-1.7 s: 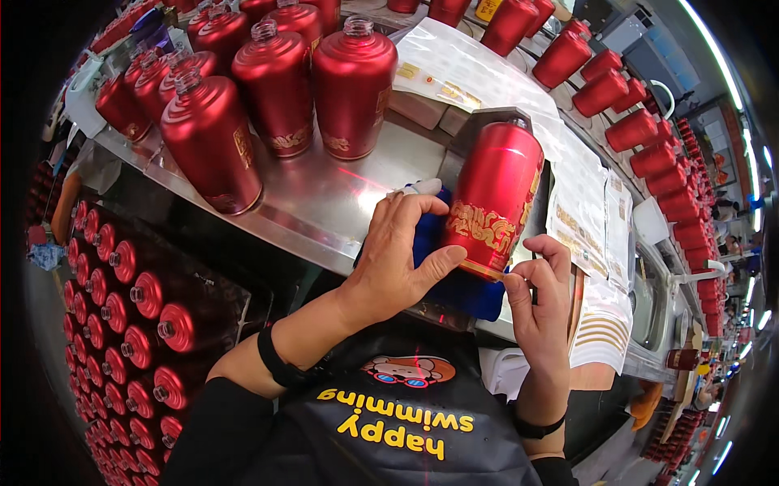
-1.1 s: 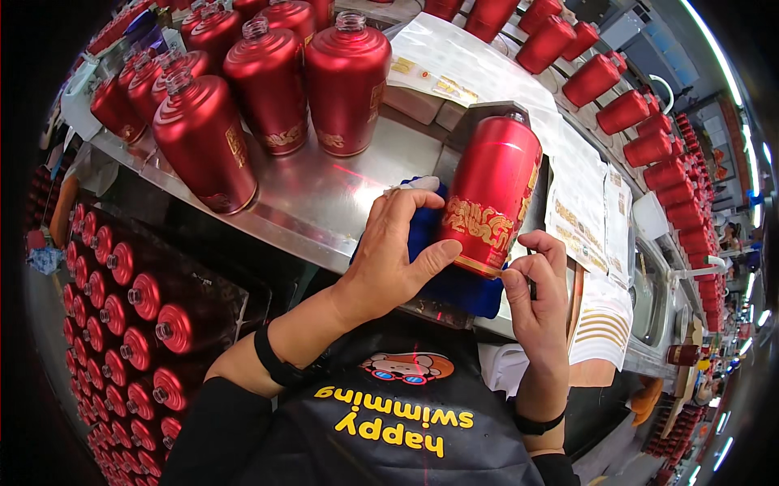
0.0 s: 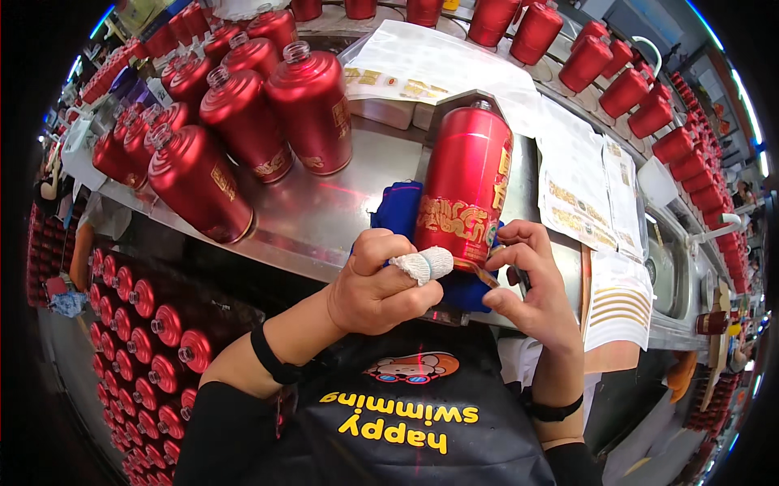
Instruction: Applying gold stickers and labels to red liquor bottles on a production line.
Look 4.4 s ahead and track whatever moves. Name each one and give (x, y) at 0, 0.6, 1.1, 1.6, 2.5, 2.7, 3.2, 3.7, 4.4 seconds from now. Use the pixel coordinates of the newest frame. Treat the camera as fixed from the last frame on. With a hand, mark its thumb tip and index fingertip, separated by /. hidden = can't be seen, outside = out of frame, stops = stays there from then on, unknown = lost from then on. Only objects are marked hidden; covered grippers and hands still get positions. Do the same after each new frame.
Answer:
thin gold strip sticker: (482, 275) (480, 269) (475, 268) (477, 268) (475, 267) (482, 268) (479, 268) (481, 270) (465, 264)
left hand: (425, 297)/(433, 291) (431, 296)/(444, 296) (427, 288)/(437, 291) (431, 285)/(450, 290) (423, 281)/(438, 291) (429, 286)/(449, 296) (424, 288)/(450, 294) (437, 286)/(457, 290) (422, 293)/(440, 290)
right hand: (485, 290)/(494, 268) (501, 282)/(510, 286) (497, 283)/(510, 283) (495, 280)/(509, 283) (498, 278)/(510, 283) (498, 278)/(510, 283) (495, 278)/(508, 283) (493, 278)/(503, 282) (483, 272)/(494, 273)

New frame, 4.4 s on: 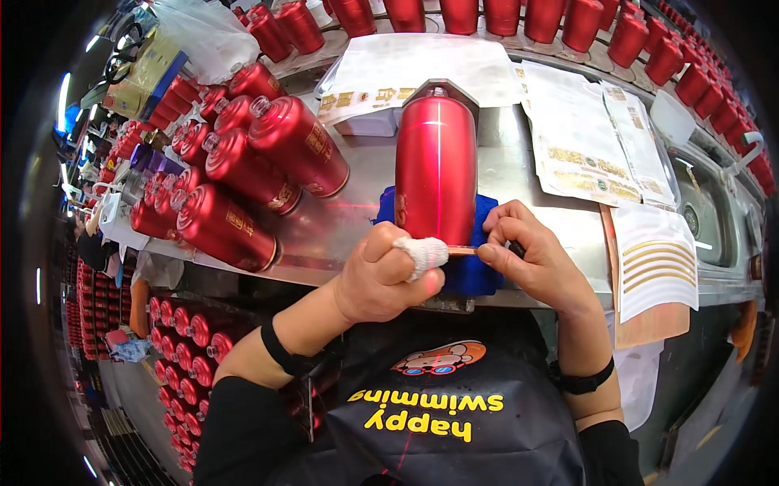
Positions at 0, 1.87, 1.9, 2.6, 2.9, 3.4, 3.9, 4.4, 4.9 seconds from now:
red liquor bottle: (436, 170) (437, 171) (438, 171) (441, 172) (447, 170) (430, 177) (423, 190) (440, 182) (440, 175)
dark green scraper card: (516, 249) (522, 243) (518, 245) (481, 246) (485, 247) hidden hidden hidden hidden
gold character label: hidden hidden hidden hidden hidden hidden (657, 178) (637, 158) (591, 120)
left hand: (427, 285)/(439, 279) (444, 281)/(462, 277) (449, 281)/(469, 278) (446, 252)/(436, 186) (450, 246)/(434, 176) (431, 256)/(388, 186) (415, 268)/(378, 202) (449, 268)/(394, 187) (440, 258)/(403, 189)
right hand: (481, 255)/(497, 253) (528, 228)/(526, 206) (528, 229)/(528, 210) (483, 227)/(488, 220) (485, 232)/(490, 223) (643, 192)/(625, 167) (663, 187)/(669, 189) (658, 163)/(661, 165) (612, 118)/(620, 115)

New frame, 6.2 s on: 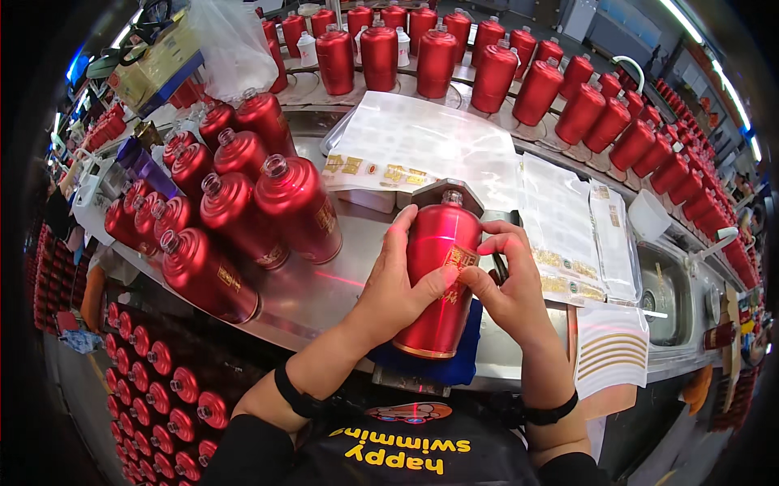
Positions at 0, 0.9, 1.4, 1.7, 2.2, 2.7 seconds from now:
left hand: (451, 270)/(413, 213) (448, 267)/(408, 211) (446, 260)/(407, 213) (445, 249)/(412, 209) (441, 264)/(410, 213) (448, 277)/(407, 218)
right hand: (462, 271)/(484, 251) (456, 272)/(485, 255) (456, 265)/(483, 251) (458, 267)/(482, 251) (461, 273)/(483, 247) (451, 291)/(483, 253)

